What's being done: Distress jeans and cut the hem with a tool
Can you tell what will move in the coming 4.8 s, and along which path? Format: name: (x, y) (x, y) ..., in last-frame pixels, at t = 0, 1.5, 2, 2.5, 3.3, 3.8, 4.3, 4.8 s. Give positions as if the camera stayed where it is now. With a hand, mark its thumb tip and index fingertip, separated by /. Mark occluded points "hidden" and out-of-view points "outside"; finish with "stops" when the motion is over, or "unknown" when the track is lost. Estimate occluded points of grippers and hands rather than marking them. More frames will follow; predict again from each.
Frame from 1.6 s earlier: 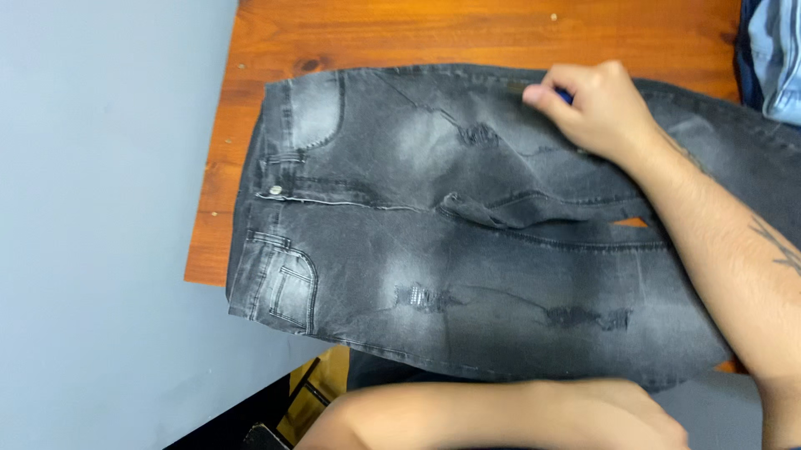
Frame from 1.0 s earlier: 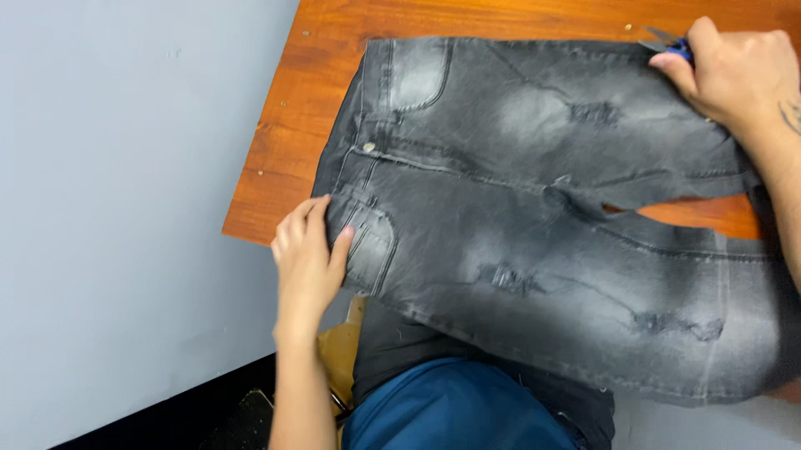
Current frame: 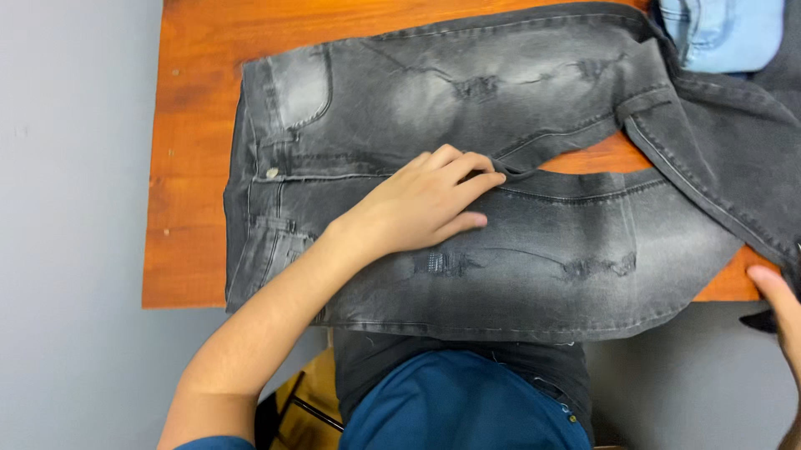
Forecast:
faded black distressed jeans: (507, 175) (566, 164) (509, 162) (502, 153) (492, 139) (498, 146) (495, 153) (495, 154)
blue thread snips with white cord: hidden hidden outside outside (662, 335) (483, 291) (494, 301) (452, 273)
left hand: (483, 228)/(501, 184) (682, 68)/(713, 29) (661, 13)/outside (508, 149)/(523, 79) (428, 151)/(412, 142) (406, 279)/(442, 259) (366, 258)/(363, 211) (330, 255)/(329, 216)

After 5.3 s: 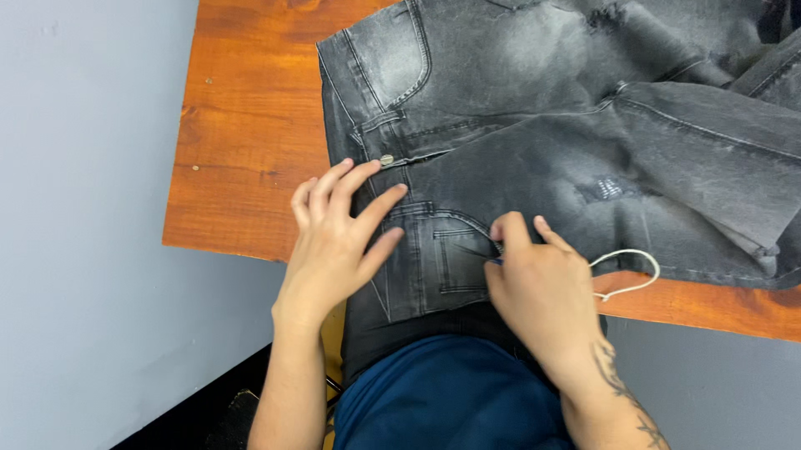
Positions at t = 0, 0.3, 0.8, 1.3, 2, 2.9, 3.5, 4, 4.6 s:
faded black distressed jeans: (616, 103) (617, 116) (613, 122) (608, 128) (606, 135) stops
blue thread snips with white cord: (498, 259) (482, 260) (525, 230) (531, 234) (531, 229) (499, 278) (485, 279) (474, 294) (438, 299)
left hand: (398, 233)/(406, 195) (441, 235)/(449, 205) (446, 213)/(437, 228) (424, 239)/(442, 215) (434, 224)/(434, 225) (401, 267)/(400, 271) (405, 296)/(404, 289) (399, 291)/(399, 293) (389, 288)/(394, 287)
right hand: (495, 266)/(501, 247) (488, 245)/(485, 244) (499, 230)/(498, 254) (503, 229)/(509, 263) (509, 226)/(512, 266) (479, 277)/(493, 255) (476, 278)/(483, 265) (468, 314)/(473, 298) (431, 320)/(472, 322)

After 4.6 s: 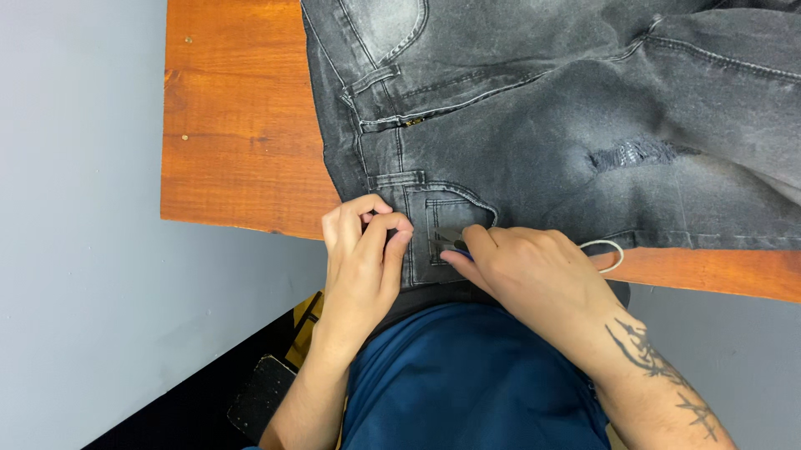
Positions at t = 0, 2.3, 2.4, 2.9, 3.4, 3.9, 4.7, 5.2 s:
faded black distressed jeans: (642, 45) (643, 47) (643, 47) (637, 37) (650, 41) (624, 27) (641, 28) (648, 27)
blue thread snips with white cord: (456, 246) hidden hidden (488, 162) (550, 95) (541, 81) (581, 68) (586, 72)
left hand: (402, 236)/(407, 235) outside (559, 396)/(604, 378) (430, 109)/(430, 93) (433, 82)/(430, 97) (428, 78)/(408, 93) (500, 77)/(496, 79) (480, 99)/(484, 80)
right hand: (449, 267)/(493, 267) (792, 381)/(797, 385) (718, 332)/(736, 336) (505, 139)/(501, 136) (519, 120)/(535, 99) (526, 114)/(547, 67) (543, 97)/(542, 63) (558, 73)/(545, 71)

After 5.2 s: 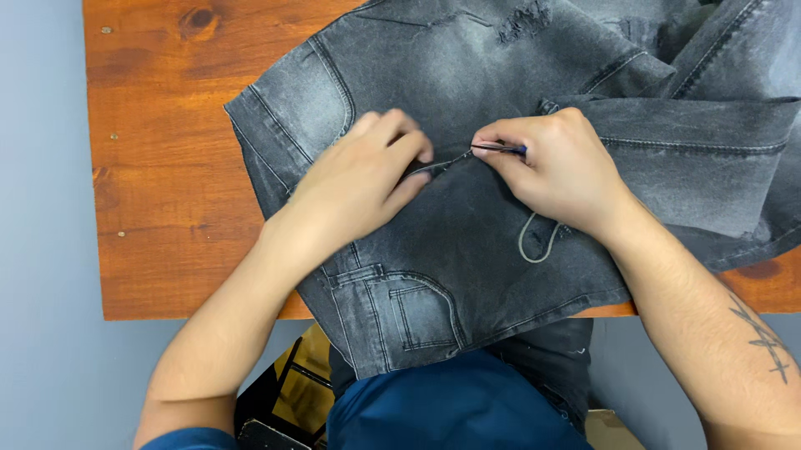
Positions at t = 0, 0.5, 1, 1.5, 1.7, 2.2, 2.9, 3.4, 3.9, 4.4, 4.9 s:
faded black distressed jeans: (548, 106) (533, 128) (512, 148) (526, 149) (519, 160) (516, 150) (502, 165) (514, 134) (512, 141) (515, 137) (516, 132)
blue thread snips with white cord: (506, 149) (405, 201) (397, 171) (393, 172) (381, 210) (374, 192) (384, 254) (379, 186) (383, 189) (408, 172) (385, 151)
left hand: (417, 187)/(417, 169) (343, 237)/(322, 214) (326, 245)/(324, 236) (316, 221)/(321, 225) (311, 224)/(318, 228) (311, 235)/(315, 217) (331, 290)/(321, 279) (337, 269)/(296, 219) (269, 210)/(268, 191) (348, 188)/(331, 163) (332, 198)/(339, 186)
right hand: (482, 152)/(470, 151) (403, 198)/(404, 194) (383, 193)/(417, 204) (377, 196)/(423, 199) (360, 236)/(367, 197) (354, 214)/(372, 227) (353, 258)/(373, 254) (361, 207)/(364, 185) (367, 212)/(377, 189) (370, 185)/(392, 183) (373, 166)/(380, 144)

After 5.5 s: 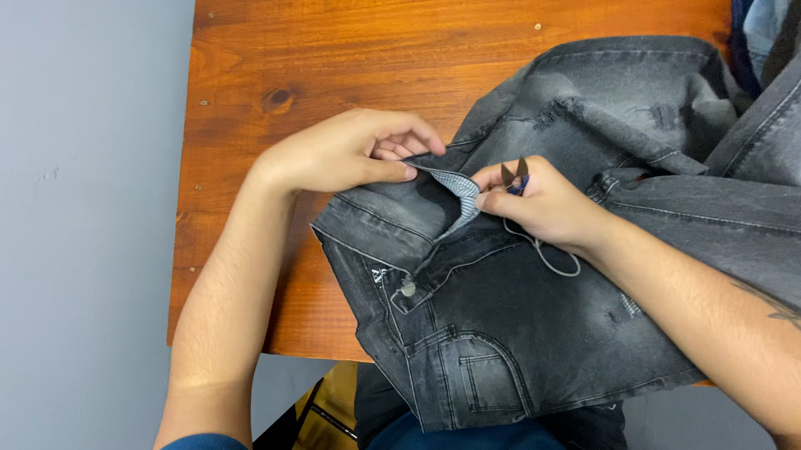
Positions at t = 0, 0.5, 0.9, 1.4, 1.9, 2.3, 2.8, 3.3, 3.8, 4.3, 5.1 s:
faded black distressed jeans: (603, 190) (608, 191) (607, 192) (636, 251) (665, 264) (769, 267) outside outside outside outside outside
blue thread snips with white cord: (516, 180) (518, 183) (510, 195) (484, 296) hidden hidden hidden hidden hidden hidden outside
left hand: (414, 180)/(444, 154) (422, 170)/(421, 181) (391, 222)/(413, 145) (345, 286)/(377, 248) (379, 339)/(441, 306) (778, 233)/(785, 156) unknown
right hand: (472, 210)/(462, 212) (488, 227)/(483, 219) (469, 232)/(464, 209) (463, 303)/(504, 293) outside outside unknown

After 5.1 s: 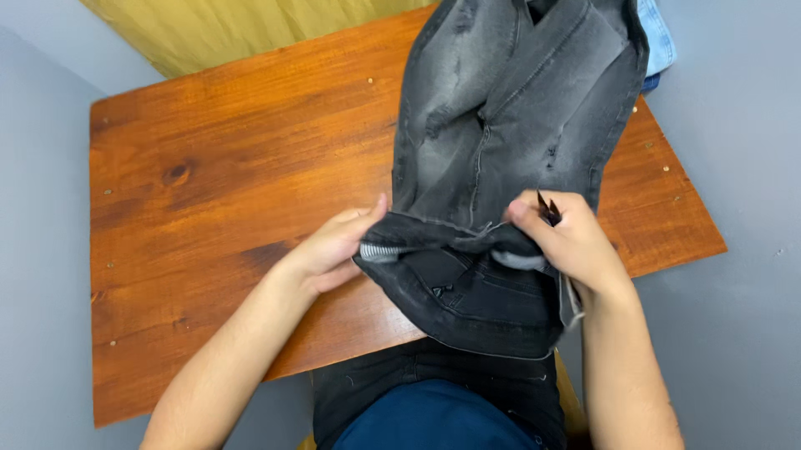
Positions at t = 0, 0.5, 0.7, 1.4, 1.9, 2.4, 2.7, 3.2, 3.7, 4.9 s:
faded black distressed jeans: (486, 125) (471, 145) (471, 145) (455, 139) (451, 148) (435, 161) (411, 146) (396, 133) (384, 159) (387, 162)
blue thread snips with white cord: (548, 211) (475, 248) (497, 209) (569, 279) (618, 326) (621, 205) (555, 249) (490, 241) (420, 232) (430, 214)
left hand: (387, 203)/(407, 233) (362, 225)/(381, 224) (355, 265)/(357, 247) (325, 225)/(333, 208) (320, 267)/(323, 249) (288, 234)/(316, 230) (258, 226)/(275, 287) (372, 292)/(366, 248) (352, 246)/(364, 253) (408, 275)/(393, 257)
right hand: (504, 221)/(500, 222) (451, 260)/(452, 255) (470, 218)/(471, 235) (527, 296)/(531, 255) (585, 319)/(587, 305) (594, 205)/(604, 241) (519, 261)/(565, 266) (419, 294)/(418, 244) (400, 256)/(397, 267) (410, 234)/(402, 236)

